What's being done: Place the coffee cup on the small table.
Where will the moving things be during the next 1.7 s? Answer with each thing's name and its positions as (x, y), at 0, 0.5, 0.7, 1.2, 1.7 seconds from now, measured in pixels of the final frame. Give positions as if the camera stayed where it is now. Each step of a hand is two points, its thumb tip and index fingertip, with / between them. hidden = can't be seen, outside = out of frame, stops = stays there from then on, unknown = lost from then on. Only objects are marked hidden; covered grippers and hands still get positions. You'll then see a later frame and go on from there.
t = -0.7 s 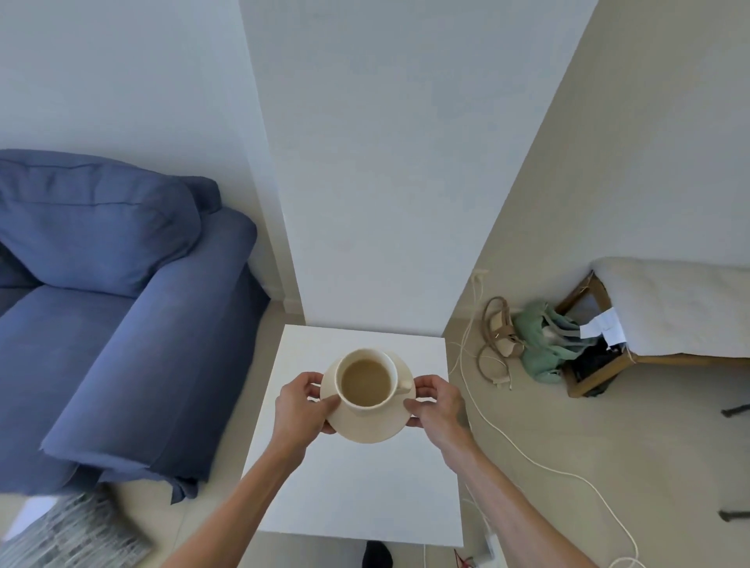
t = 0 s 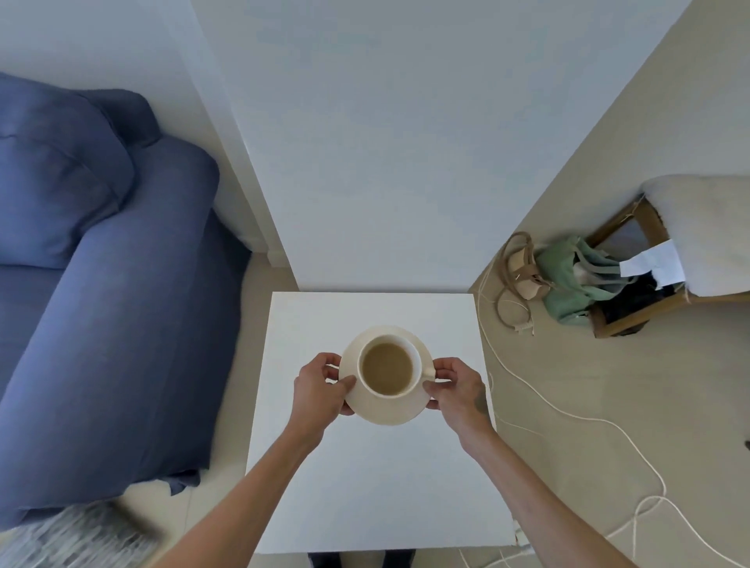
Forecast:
cream coffee cup with saucer: (388, 372) (379, 374) (378, 364) (370, 356) (373, 353)
left hand: (346, 380)/(344, 368) (348, 384)/(347, 376) (349, 374)/(347, 367) (344, 364)/(343, 360) (345, 362)/(343, 358)
right hand: (430, 386)/(428, 371) (412, 378)/(409, 369) (409, 369)/(406, 359) (395, 362)/(398, 350) (396, 359)/(399, 347)

